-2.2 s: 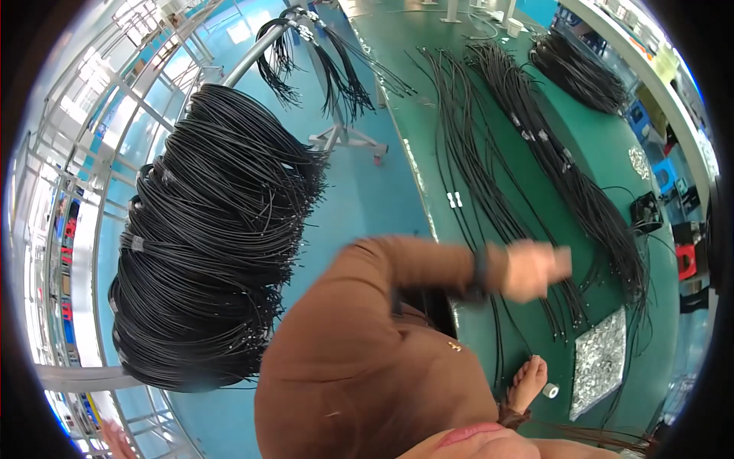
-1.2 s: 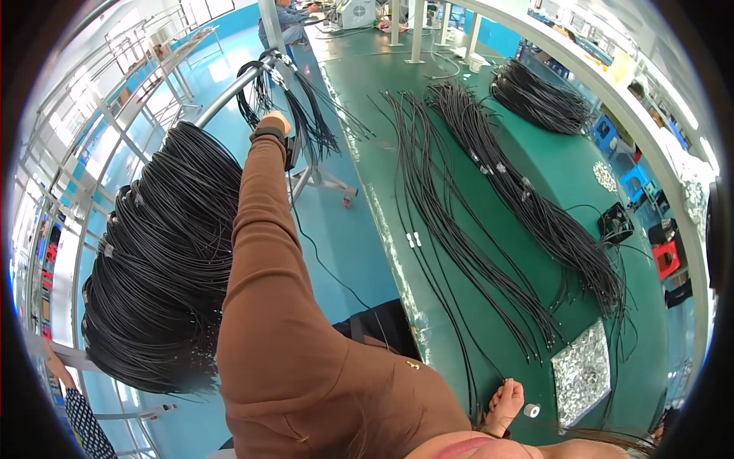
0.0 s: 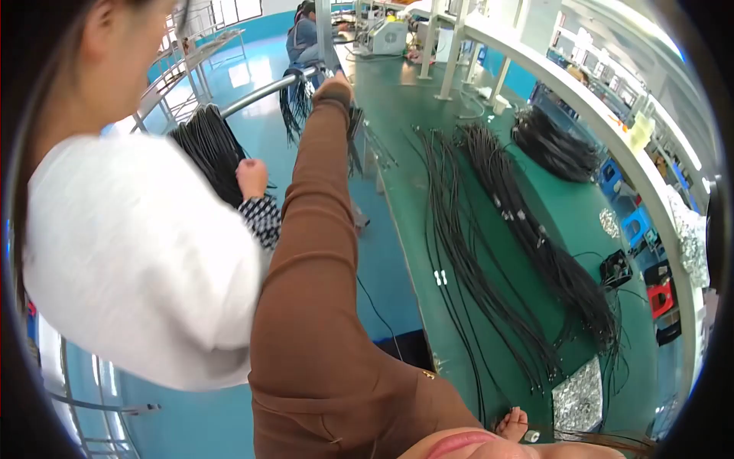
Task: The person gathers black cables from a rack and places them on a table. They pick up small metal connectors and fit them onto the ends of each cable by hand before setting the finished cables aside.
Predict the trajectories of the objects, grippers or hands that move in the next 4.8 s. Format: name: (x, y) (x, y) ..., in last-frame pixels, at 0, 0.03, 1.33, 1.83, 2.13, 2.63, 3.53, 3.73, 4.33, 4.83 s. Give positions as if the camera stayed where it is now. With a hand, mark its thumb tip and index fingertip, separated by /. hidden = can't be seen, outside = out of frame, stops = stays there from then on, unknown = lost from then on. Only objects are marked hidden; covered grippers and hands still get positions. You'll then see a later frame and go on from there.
wheeled rack of black cables: (212, 155) (228, 131) (382, 242) stops
black cable: (454, 285) (460, 281) (474, 301) (493, 329) (492, 325) (481, 312) (491, 325) (473, 308) (474, 308) (488, 322)
handful of small metal connectors: hidden hidden hidden (510, 435) (512, 429) (505, 425) (508, 428) (502, 422) hidden hidden
left hand: (350, 86)/(343, 75) (357, 74)/(350, 64) (520, 417)/(526, 418) (515, 414)/(520, 415) (517, 409)/(524, 409) (510, 409)/(513, 407) (517, 406)/(521, 405) (513, 405)/(512, 405) (506, 423)/(513, 419) (502, 418)/(524, 415)
right hand: (523, 409)/(517, 415) (523, 408)/(517, 415) (528, 422)/(523, 423) (525, 428)/(522, 421) (525, 420)/(522, 414) (517, 418)/(512, 411) (527, 420)/(523, 410) (522, 416)/(517, 405) (514, 422)/(503, 429) (508, 415)/(496, 421)

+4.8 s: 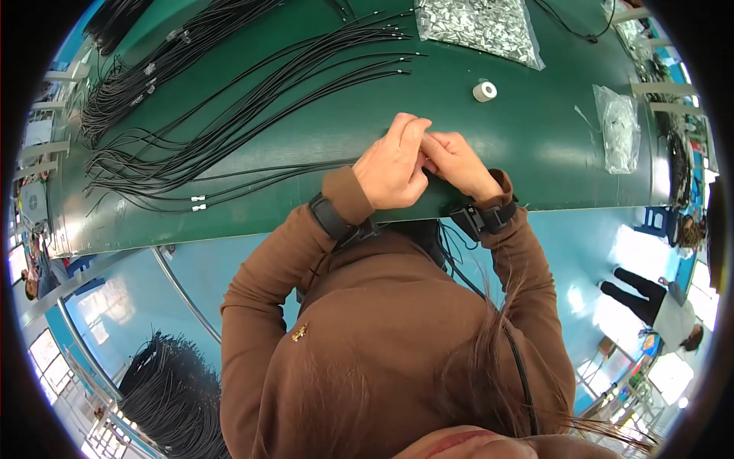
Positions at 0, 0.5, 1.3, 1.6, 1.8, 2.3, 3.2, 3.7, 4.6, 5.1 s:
black cable: (252, 171) (242, 163) (263, 174) (298, 168) (298, 168) (298, 168) hidden hidden hidden hidden
black cable: hidden hidden hidden (272, 125) (271, 131) (253, 156) (260, 162) (262, 160) stops
handful of small metal connectors: hidden hidden hidden hidden hidden hidden (444, 120) (438, 119) (444, 135) (447, 144)
left hand: (418, 158)/(429, 126) (388, 136)/(389, 132) (205, 191)/(205, 182) (253, 143)/(252, 136) (261, 151)/(259, 141) (379, 112)/(376, 103) (394, 120)/(397, 114) (395, 123)/(399, 118) (404, 125)/(408, 120) (400, 127)/(401, 122)
right hand: (419, 141)/(422, 158) (437, 127)/(439, 137) (452, 150)/(456, 155) (462, 117)/(454, 119) (426, 136)/(424, 138) (443, 113)/(434, 112) (425, 116)/(423, 112) (417, 122)/(421, 119) (414, 118)/(411, 127) (437, 112)/(425, 117)

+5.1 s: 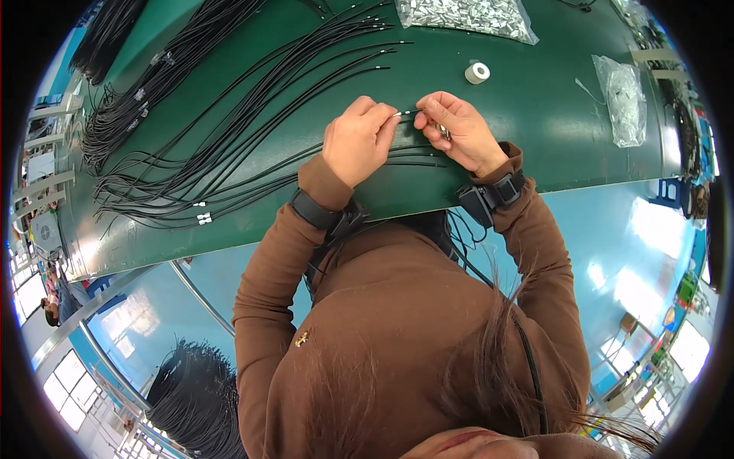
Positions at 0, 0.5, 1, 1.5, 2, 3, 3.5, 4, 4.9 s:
black cable: (264, 172) (262, 173) (262, 181) (251, 162) (271, 175) hidden hidden hidden hidden
black cable: hidden hidden hidden hidden (248, 156) (253, 160) (261, 166) (259, 174) (262, 177)
right hand: (430, 100)/(418, 107) (430, 98)/(425, 102) (403, 122)/(405, 127) (433, 102)/(436, 109) (441, 123)/(449, 127) (431, 100)/(426, 104) (430, 92)/(425, 96) (418, 100)/(415, 103) (429, 100)/(419, 103)

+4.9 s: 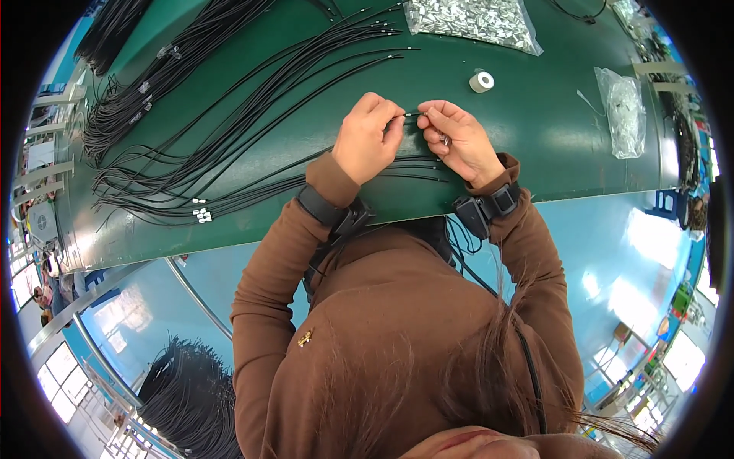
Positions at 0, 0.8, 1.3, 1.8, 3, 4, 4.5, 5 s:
black cable: (264, 132) (264, 132) (264, 132) (264, 132) (267, 152) (273, 163) (272, 168) (272, 169)
handful of small metal connectors: (445, 140) hidden hidden hidden (438, 110) hidden hidden (449, 129)
left hand: (398, 120)/(402, 114) (403, 128)/(404, 102) (400, 129)/(397, 124) (218, 188)/(212, 187) (349, 109)/(348, 103) (405, 120)/(401, 115) (408, 124)/(406, 117) (412, 127)/(417, 122)
right hand: (433, 107)/(423, 110) (422, 109)/(420, 116) (417, 109)/(419, 123) (440, 118)/(449, 126) (441, 108)/(432, 107) (441, 111)/(432, 108) (421, 117)/(419, 114) (453, 107)/(442, 111)

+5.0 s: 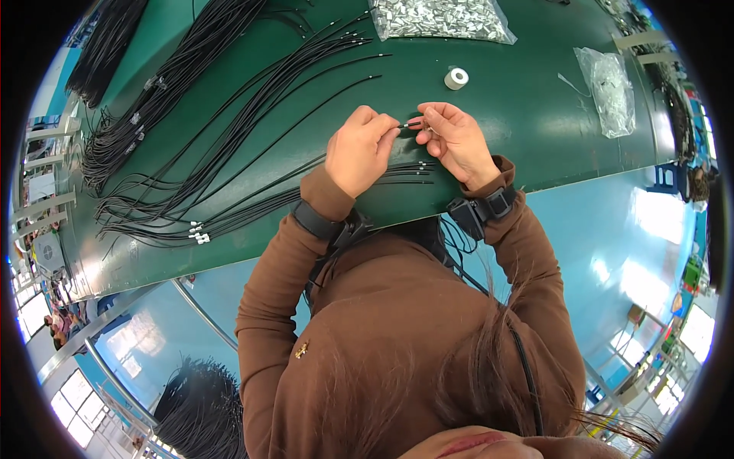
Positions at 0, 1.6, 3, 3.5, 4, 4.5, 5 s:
black cable: (266, 150) (266, 150) (257, 159) (256, 161) (248, 177) (249, 182) (250, 184)
handful of small metal connectors: (429, 130) hidden (439, 119) (433, 112) (427, 115) (420, 117) (413, 120)
left hand: (391, 132)/(396, 126) (399, 130)/(403, 123) (372, 101)/(369, 93) (361, 91)/(357, 84) (381, 114)/(379, 108) (382, 122)/(380, 118) (383, 118)/(386, 112)
right hand: (430, 107)/(421, 112) (414, 119)/(413, 128) (441, 108)/(429, 113) (418, 106)/(412, 104) (408, 111)/(404, 105) (403, 116)/(401, 122) (414, 105)/(400, 108)

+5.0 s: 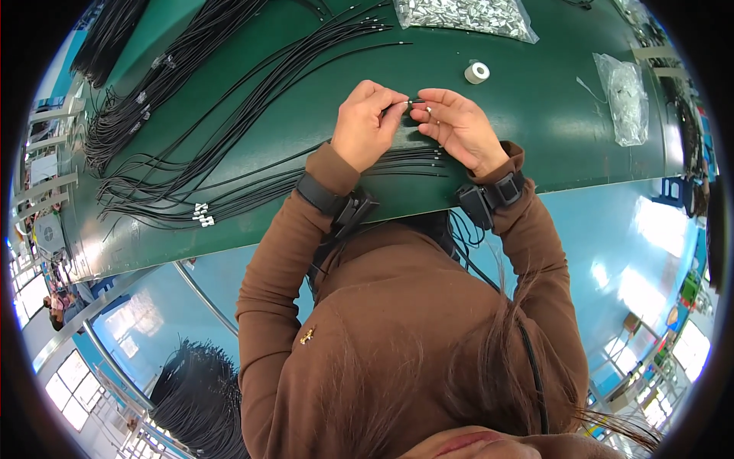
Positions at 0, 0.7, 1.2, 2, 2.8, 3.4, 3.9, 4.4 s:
black cable: (258, 169) (261, 172) (260, 172) (256, 175) (239, 169) (276, 175) hidden hidden
black cable: hidden (249, 132) (249, 132) (249, 132) (249, 132) (249, 132) (241, 145) (250, 135)
handful of small metal connectors: (430, 112) (430, 109) (423, 114) (411, 116) hidden hidden hidden hidden
left hand: (399, 108)/(403, 102) (398, 114)/(401, 109) (398, 117)/(402, 113) (402, 131)/(396, 93) (311, 138)/(306, 138) (203, 201)/(202, 198) (283, 113)/(278, 106) (247, 143)/(237, 140)
right hand: (432, 97)/(417, 99) (438, 103)/(425, 88) (431, 104)/(414, 87) (424, 103)/(418, 96) (446, 100)/(449, 107) (456, 140)/(460, 141) outside outside

